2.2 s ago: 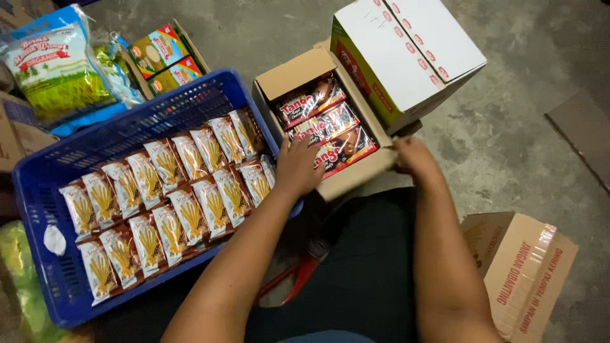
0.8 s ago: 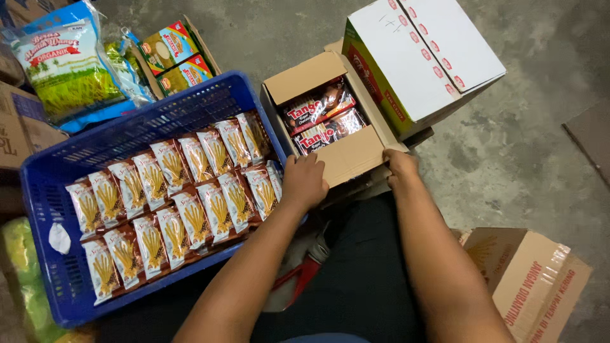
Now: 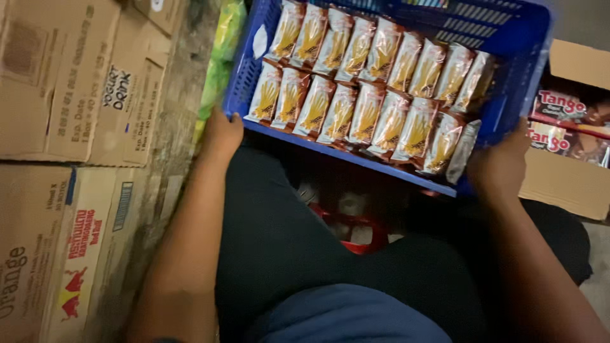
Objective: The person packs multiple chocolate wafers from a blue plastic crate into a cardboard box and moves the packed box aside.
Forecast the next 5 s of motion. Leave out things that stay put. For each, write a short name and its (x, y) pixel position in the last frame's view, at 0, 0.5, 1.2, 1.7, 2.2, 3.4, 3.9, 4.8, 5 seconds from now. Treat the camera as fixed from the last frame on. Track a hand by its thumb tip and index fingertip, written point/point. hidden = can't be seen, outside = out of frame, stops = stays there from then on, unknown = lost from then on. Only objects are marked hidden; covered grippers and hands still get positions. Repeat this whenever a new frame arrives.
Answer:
Tango wafer cardboard box: (570, 129) (570, 129) (570, 129) (570, 129) (570, 129) (557, 122) (543, 143) (538, 194) (532, 193)
blue plastic crate of snack packets: (381, 86) (377, 81) (374, 74) (357, 74) stops
red plastic stool: (353, 229) (353, 229) (353, 229) (353, 229) (350, 260) (415, 269) stops
left hand: (236, 119)/(229, 118) (232, 112)/(227, 114) (248, 118)/(233, 103) (429, 185)/(441, 176) (428, 187)/(437, 176) (510, 200)/(471, 195) (501, 195)/(452, 195) (494, 230)/(439, 216) (493, 227)/(448, 210)
right hand: (485, 145)/(522, 121) (496, 157)/(518, 122) (479, 158)/(515, 129) (518, 187)/(515, 185) (399, 229)/(407, 230) outside/(592, 201) (569, 218)/(556, 219) (591, 277)/(551, 281) (570, 261)/(538, 261)

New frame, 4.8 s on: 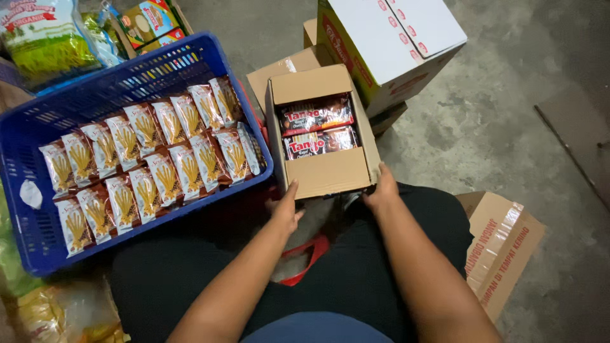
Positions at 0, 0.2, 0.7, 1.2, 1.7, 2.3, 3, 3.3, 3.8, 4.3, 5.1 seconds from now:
Tango wafer cardboard box: (319, 133) (319, 135) (319, 134) (319, 137) (325, 141) (364, 84) (400, 34) (402, 29) (392, 27) (399, 26) (398, 27)
left hand: (298, 181)/(276, 200) (298, 180)/(280, 190) (282, 175)/(278, 186) (283, 159)/(292, 167) (284, 171)/(305, 174) (301, 90)/(329, 98) (349, 33)/(345, 66) (335, 31)/(321, 42) (319, 27)/(304, 26) (384, 6)/outside (378, 67)/(376, 45)
right hand: (379, 159)/(379, 178) (367, 159)/(365, 172) (368, 161)/(372, 172) (350, 128)/(336, 141) (357, 119)/(346, 146) (418, 65)/(400, 83) (457, 22)/(432, 37) (506, 75)/(497, 35) (404, 52)/(426, 3) (378, 65)/(393, 34) (431, 64)/(448, 39)

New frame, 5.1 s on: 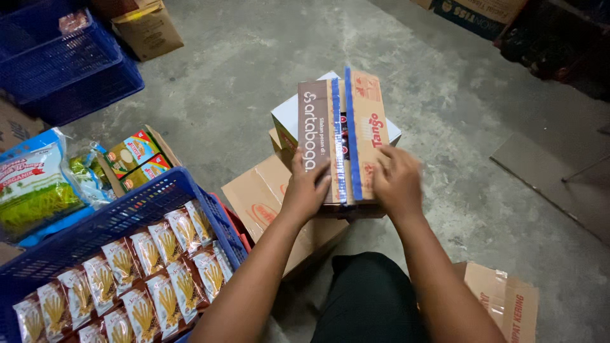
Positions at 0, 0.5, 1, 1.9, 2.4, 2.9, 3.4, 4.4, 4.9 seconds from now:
Tango wafer cardboard box: (343, 140) (344, 126) (339, 103) (344, 120) stops
Sesame cardboard box with red lettering: (498, 303) (498, 303) (498, 303) (498, 303) (497, 339) (485, 329) (537, 334) (255, 190) (263, 183)
left hand: (330, 184)/(325, 165) (338, 161)/(307, 145) (344, 132)/(310, 121) (324, 210)/(320, 203) outside/(472, 335) outside outside (261, 276)/(252, 257) (268, 251)/(255, 239)
right hand: (374, 174)/(382, 152) (386, 158)/(389, 156) (395, 107)/(397, 109) (414, 232)/(408, 223) outside outside outside (287, 239)/(293, 199) (293, 222)/(298, 186)

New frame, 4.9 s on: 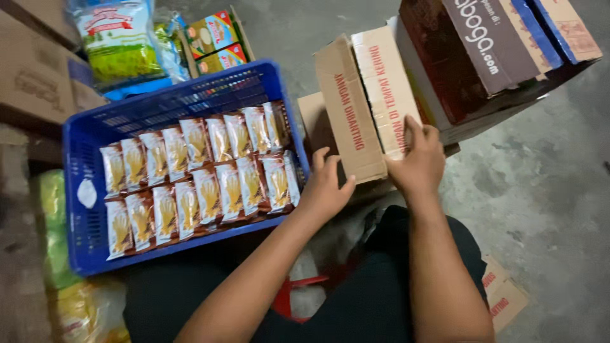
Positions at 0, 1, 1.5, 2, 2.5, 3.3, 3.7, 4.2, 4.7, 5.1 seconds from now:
Sesame cardboard box with red lettering: (370, 105) (364, 115) (370, 110) (362, 113) (353, 120) (356, 126) (356, 125) (355, 123) (353, 119) (350, 127)
left hand: (353, 181)/(340, 164) (342, 164)/(339, 142) (366, 173)/(331, 146) (344, 176)/(336, 147) (341, 187)/(332, 157) (374, 176)/(366, 196) (366, 215)/(367, 202) (340, 120)/(340, 114) (339, 90)/(334, 69) (322, 77)/(320, 79)
right hand: (385, 160)/(408, 122) (426, 128)/(430, 121) (455, 128)/(456, 130) (429, 137)/(441, 153) (406, 141)/(397, 159) (421, 136)/(403, 148) (391, 190)/(385, 157) (388, 185)/(384, 184) (388, 191)/(373, 188) (390, 190)/(374, 184)

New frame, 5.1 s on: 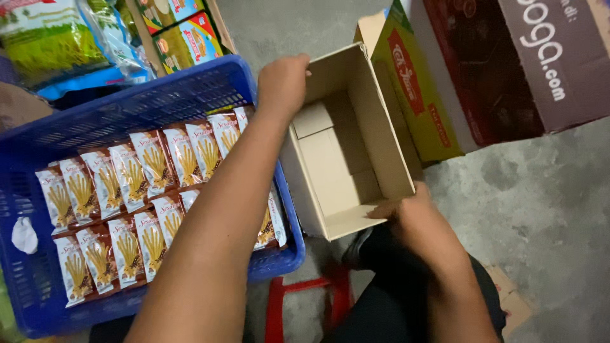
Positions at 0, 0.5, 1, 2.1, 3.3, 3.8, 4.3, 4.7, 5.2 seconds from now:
blue plastic crate of snack packets: (148, 195) (148, 195) (148, 195) (148, 195) (148, 195) (166, 194) (158, 189) stops
white and brown Sesame snack packet: (277, 217) (277, 217) (277, 217) (277, 217) (277, 217) (277, 217) (277, 217) (271, 193) (263, 195)
red plastic stool: (307, 297) (307, 297) (307, 297) (304, 305) (269, 293) stops
left hand: (306, 75)/(303, 76) (300, 77)/(304, 62) (242, 207)/(249, 187) (204, 258)/(206, 250) (195, 266)/(195, 272) (45, 290)/(35, 291) (159, 275)/(161, 256) (192, 261)/(190, 261) (184, 256)/(184, 262)
right hand: (392, 226)/(372, 216) (393, 231)/(368, 220) (334, 291)/(328, 273) (258, 333)/(272, 281) (249, 251)/(237, 250) (241, 250)/(243, 245) (236, 252)/(243, 250) (273, 216)/(279, 201) (270, 212)/(272, 203)

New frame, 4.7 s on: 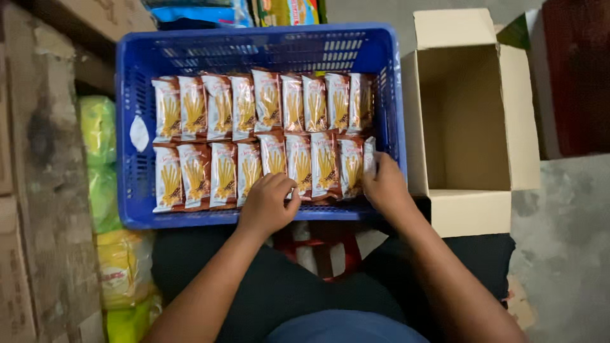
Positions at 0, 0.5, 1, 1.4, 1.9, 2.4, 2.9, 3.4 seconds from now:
white and brown Sesame snack packet: (370, 158) (364, 158) (379, 161) (331, 185) (346, 191) (371, 204) (426, 156) (413, 184)
left hand: (299, 197)/(297, 197) (296, 191)/(294, 196) (295, 194)/(292, 200) (287, 189)/(286, 194) (328, 189)/(319, 186) (346, 193)/(349, 182) (329, 202)/(329, 205) (324, 194)/(325, 199)
right hand: (367, 179)/(372, 168) (364, 175)/(369, 167) (394, 160)/(378, 149) (342, 193)/(341, 181) (400, 175)/(395, 170) (389, 223)/(381, 182) (448, 171)/(433, 148) (421, 182)/(408, 178)

